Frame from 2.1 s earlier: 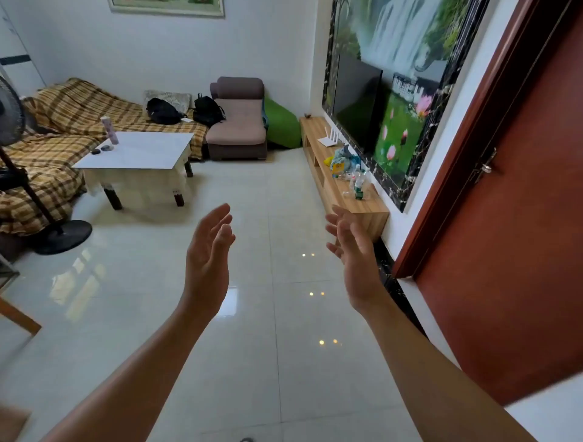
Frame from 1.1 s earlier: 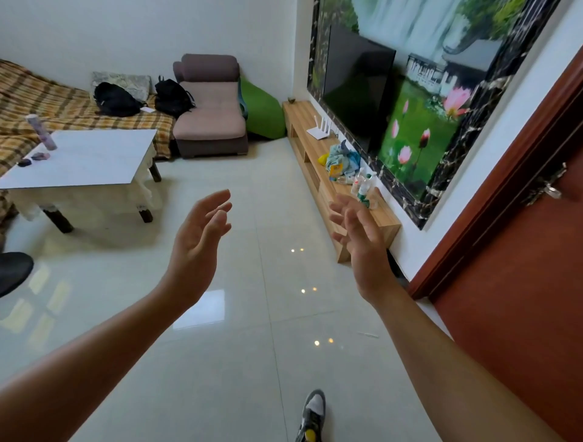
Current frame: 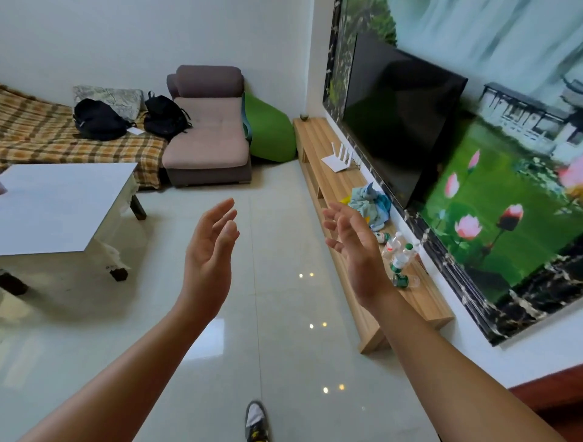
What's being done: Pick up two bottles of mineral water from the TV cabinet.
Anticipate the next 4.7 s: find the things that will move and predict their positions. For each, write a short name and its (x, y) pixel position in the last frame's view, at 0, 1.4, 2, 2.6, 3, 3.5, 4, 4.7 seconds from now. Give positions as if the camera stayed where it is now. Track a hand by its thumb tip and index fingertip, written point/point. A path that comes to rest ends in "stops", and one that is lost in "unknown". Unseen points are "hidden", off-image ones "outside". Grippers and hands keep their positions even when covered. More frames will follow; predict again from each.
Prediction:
left hand: (230, 223)/(233, 201) (263, 86)/(258, 84) (315, 75)/(318, 75) (404, 113)/(416, 116) (409, 132)/(419, 132) (393, 183)/(400, 183) (369, 227)/(374, 227) (365, 237)/(370, 237)
right hand: (340, 216)/(325, 202) (310, 86)/(303, 89) (353, 82)/(353, 86) (435, 134)/(440, 132) (434, 149)/(441, 149) (418, 209)/(421, 210) (392, 247)/(394, 253) (370, 272)/(375, 278)

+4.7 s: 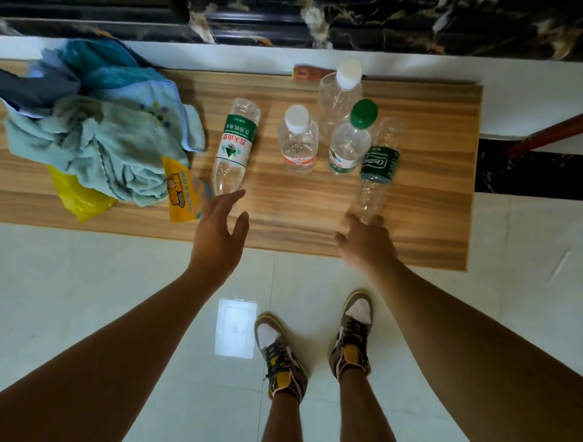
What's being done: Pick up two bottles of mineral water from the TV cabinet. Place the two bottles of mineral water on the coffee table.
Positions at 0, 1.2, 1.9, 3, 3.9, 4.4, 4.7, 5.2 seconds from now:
water bottle with white cap and dark green label: (378, 171) (365, 196) (353, 201) hidden hidden hidden hidden hidden
water bottle with green cap and green-white label: (233, 149) (233, 149) (219, 169) hidden hidden hidden hidden hidden
left hand: (244, 214)/(242, 192) (250, 209)/(242, 194) (225, 185)/(229, 174) unknown
right hand: (337, 232)/(347, 218) (362, 184)/(381, 171) (353, 188)/(379, 167) unknown

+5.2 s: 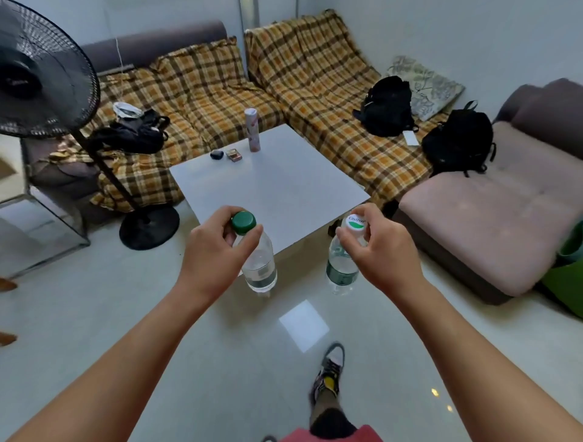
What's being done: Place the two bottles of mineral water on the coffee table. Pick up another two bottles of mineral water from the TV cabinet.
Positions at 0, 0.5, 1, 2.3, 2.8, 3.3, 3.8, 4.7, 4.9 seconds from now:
water bottle with white cap and dark green label: (344, 262) (343, 169) (319, 133) (277, 163) (278, 165) (279, 166) (279, 166) (279, 166) hidden
water bottle with green cap and green-white label: (257, 261) (295, 142) (279, 105) (258, 151) (256, 155) (255, 144) (255, 144) hidden hidden
left hand: (257, 226)/(249, 220) (284, 141)/(276, 138) (273, 108)/(267, 107) (259, 154)/(255, 154) (257, 156)/(249, 156) (240, 91)/(235, 89) (246, 68)/(244, 59) (448, 117)/(468, 115) (516, 188)/(549, 193)
right hand: (339, 228)/(352, 219) (338, 141)/(345, 137) (317, 110)/(324, 108) (277, 151)/(279, 150) (278, 153)/(280, 149) (280, 91)/(281, 87) (298, 68)/(298, 64) (506, 166)/(528, 162) (581, 279)/outside

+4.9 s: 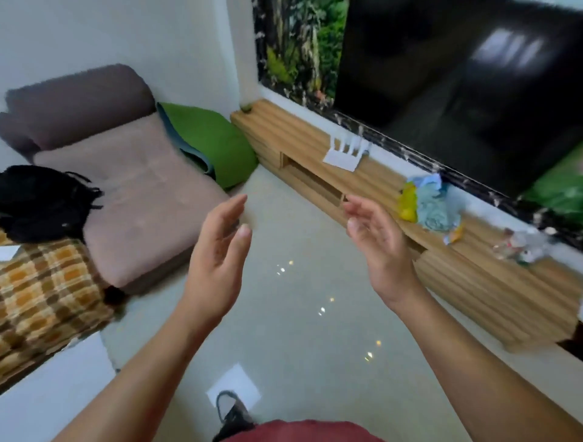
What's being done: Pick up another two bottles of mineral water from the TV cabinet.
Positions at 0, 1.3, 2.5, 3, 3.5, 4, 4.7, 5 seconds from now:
water bottle with green cap and green-white label: hidden (536, 253) (536, 253) (536, 253) (536, 253) (536, 252) outside outside
left hand: (245, 226)/(246, 199) (552, 193)/(571, 179) outside outside outside (572, 206)/(573, 199) (573, 211)/(578, 200) (544, 233)/(543, 224)
right hand: (350, 219)/(345, 196) outside outside outside outside (550, 247)/(549, 240) outside outside

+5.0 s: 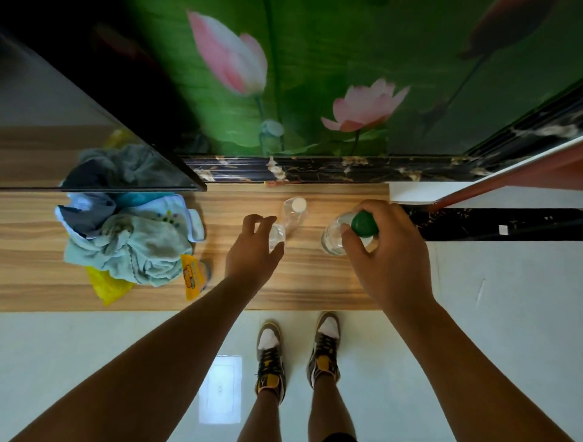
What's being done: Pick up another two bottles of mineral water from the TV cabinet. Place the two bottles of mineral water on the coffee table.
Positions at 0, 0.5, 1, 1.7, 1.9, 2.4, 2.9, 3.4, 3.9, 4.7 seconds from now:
water bottle with green cap and green-white label: (343, 233) (357, 251) (372, 282) outside hidden hidden hidden hidden hidden hidden
small water bottle with white cap and red label: (275, 235) (271, 246) (227, 284) outside hidden hidden hidden hidden hidden hidden
left hand: (280, 243)/(272, 217) (267, 253)/(266, 238) (189, 336)/(196, 291) unknown
right hand: (347, 228)/(357, 212) (362, 247)/(372, 231) (398, 297)/(426, 263) unknown

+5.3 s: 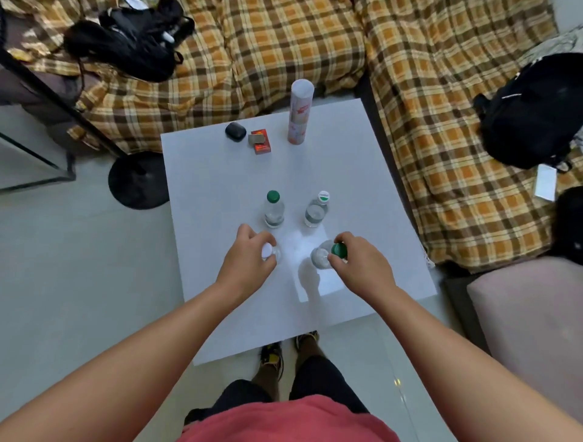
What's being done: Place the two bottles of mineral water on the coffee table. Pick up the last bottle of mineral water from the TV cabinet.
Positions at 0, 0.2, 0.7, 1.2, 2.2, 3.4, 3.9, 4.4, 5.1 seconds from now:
water bottle with green cap and green-white label: (326, 254) (322, 241) (314, 224) (316, 225) (330, 261) hidden hidden hidden hidden
small water bottle with white cap and red label: (271, 252) (274, 239) (277, 229) (277, 228) (278, 263) hidden hidden hidden hidden
left hand: (273, 252)/(271, 246) (273, 241)/(276, 234) (276, 230)/(279, 224) (276, 232)/(280, 215) (242, 200)/(250, 160) unknown
right hand: (332, 253)/(337, 244) (328, 240)/(331, 235) (317, 222)/(322, 220) (322, 226)/(324, 215) (388, 222)/(386, 191) unknown

